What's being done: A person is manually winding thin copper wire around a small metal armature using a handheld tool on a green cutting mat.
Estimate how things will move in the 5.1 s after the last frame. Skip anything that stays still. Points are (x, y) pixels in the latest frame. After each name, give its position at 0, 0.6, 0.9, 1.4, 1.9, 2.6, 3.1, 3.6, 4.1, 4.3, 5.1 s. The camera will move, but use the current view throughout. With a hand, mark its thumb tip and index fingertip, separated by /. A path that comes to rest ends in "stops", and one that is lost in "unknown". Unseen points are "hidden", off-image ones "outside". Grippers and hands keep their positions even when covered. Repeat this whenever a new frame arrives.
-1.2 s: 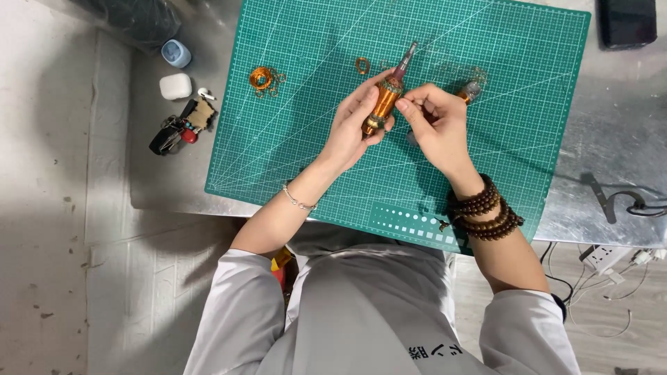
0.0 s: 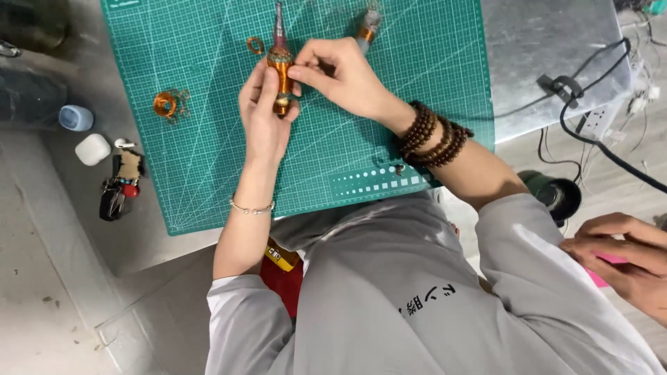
copper-wound armature with metal shaft: (280, 75) (278, 79) (278, 80) (277, 80) (275, 82) (276, 81) (287, 79) (295, 79) stops
left hand: (273, 70)/(286, 57) (270, 75)/(285, 66) (266, 76)/(286, 71) (264, 75)/(283, 62) (274, 76)/(283, 67) (264, 73)/(286, 58) (282, 79)/(295, 59) (282, 81)/(293, 58) (283, 83)/(297, 61) (280, 81)/(298, 57) (292, 86)/(300, 62)
right hand: (287, 72)/(291, 80) (284, 75)/(292, 85) (283, 77)/(290, 86) (285, 75)/(293, 85) (285, 73)/(295, 83) (286, 74)/(291, 83) (290, 79)/(296, 87) (290, 85)/(297, 95) (299, 78)/(306, 90) stops

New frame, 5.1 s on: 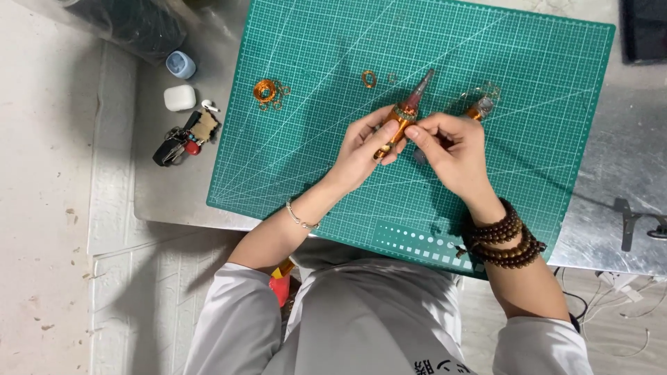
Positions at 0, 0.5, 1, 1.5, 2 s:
left hand: (395, 127)/(410, 109) (387, 118)/(408, 104) (393, 126)/(411, 109) (390, 115)/(410, 102) (391, 121)/(408, 110)

